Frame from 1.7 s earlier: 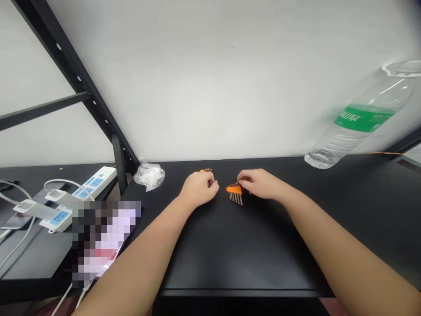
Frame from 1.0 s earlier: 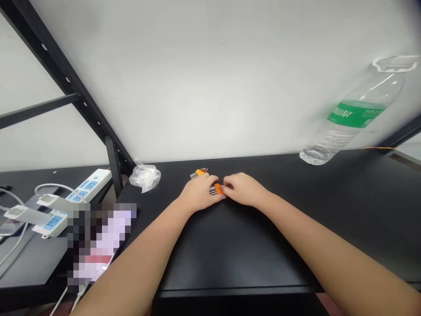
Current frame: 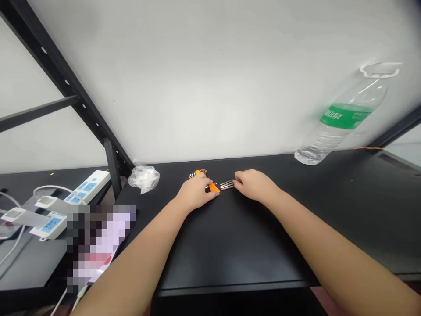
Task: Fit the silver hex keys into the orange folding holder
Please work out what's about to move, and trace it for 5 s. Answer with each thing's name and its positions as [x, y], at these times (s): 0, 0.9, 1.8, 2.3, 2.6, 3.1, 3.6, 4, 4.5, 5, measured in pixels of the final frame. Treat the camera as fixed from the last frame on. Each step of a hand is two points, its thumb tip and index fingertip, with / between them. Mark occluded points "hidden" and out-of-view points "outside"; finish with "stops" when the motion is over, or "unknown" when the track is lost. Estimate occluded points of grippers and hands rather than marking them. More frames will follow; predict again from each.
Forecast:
left hand: [218, 193]/[215, 187] [219, 192]/[214, 187] [219, 192]/[214, 188] [217, 195]/[212, 186] [217, 195]/[212, 185] [218, 192]/[218, 180] [221, 192]/[221, 182] [220, 190]/[221, 183] [222, 188]/[222, 180] [218, 186]/[215, 175]
right hand: [236, 181]/[243, 186] [243, 181]/[237, 181] [240, 186]/[236, 180] [239, 187]/[235, 184] [242, 182]/[241, 186] [236, 186]/[234, 186] [225, 180]/[228, 188] [225, 179]/[224, 186] [226, 176]/[223, 181] [233, 173]/[232, 177]

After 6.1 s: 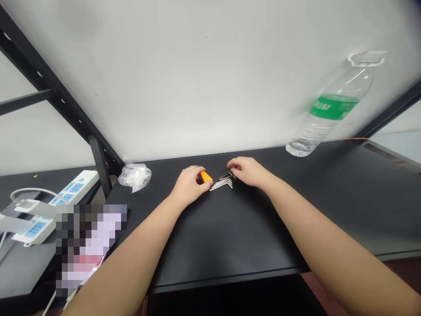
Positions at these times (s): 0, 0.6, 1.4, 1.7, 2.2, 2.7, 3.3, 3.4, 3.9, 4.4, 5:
orange hex key holder: [206, 177] [206, 177] [206, 177] [206, 177] [203, 172] [202, 170] [207, 173] [206, 174] [209, 176] stops
large silver hex key: [220, 186] [220, 186] [220, 186] [220, 186] [218, 180] [218, 174] [219, 174] [218, 176] [213, 180] [212, 184] [212, 184]
left hand: [211, 183]/[208, 172] [211, 183]/[208, 172] [211, 183]/[208, 171] [211, 183]/[208, 171] [207, 179]/[205, 164] [206, 178]/[203, 161] [212, 182]/[208, 164] [212, 182]/[209, 165] [213, 184]/[213, 168] [210, 188]/[211, 180] [210, 187]/[209, 172]
right hand: [233, 170]/[227, 169] [237, 172]/[231, 173] [235, 177]/[229, 178] [230, 183]/[226, 184] [229, 180]/[225, 180] [231, 176]/[227, 178] [229, 172]/[226, 173] [226, 174]/[225, 174] [214, 183]/[216, 183] [210, 182]/[209, 179] [228, 179]/[224, 181]

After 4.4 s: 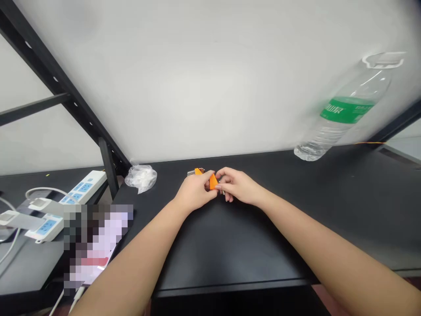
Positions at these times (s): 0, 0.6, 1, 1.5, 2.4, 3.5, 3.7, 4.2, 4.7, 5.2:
silver hex key: hidden [226, 180] [225, 180] [223, 182] [218, 185] hidden hidden hidden hidden hidden
left hand: [216, 190]/[217, 182] [215, 189]/[215, 174] [215, 188]/[214, 174] [217, 190]/[215, 180] [216, 190]/[213, 187] [213, 187]/[215, 177] [214, 187]/[215, 180] [216, 189]/[216, 181] [217, 190]/[214, 187] [217, 190]/[214, 187]
right hand: [217, 185]/[216, 181] [234, 182]/[231, 183] [236, 185]/[233, 186] [231, 181]/[226, 185] [221, 186]/[221, 186] [234, 185]/[233, 185] [231, 180]/[228, 182] [230, 180]/[223, 183] [228, 183]/[225, 185] [234, 178]/[227, 179]

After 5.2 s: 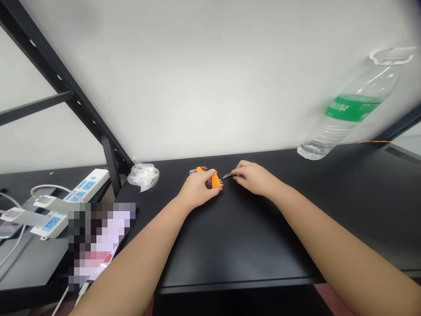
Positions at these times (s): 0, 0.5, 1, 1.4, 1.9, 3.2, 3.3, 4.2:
right hand: [237, 177]/[230, 178] [242, 186]/[242, 187] [236, 181]/[229, 183] [236, 179]/[228, 182] [235, 179]/[226, 181] [236, 178]/[231, 178] [237, 179]/[232, 180] [233, 183]/[232, 186]

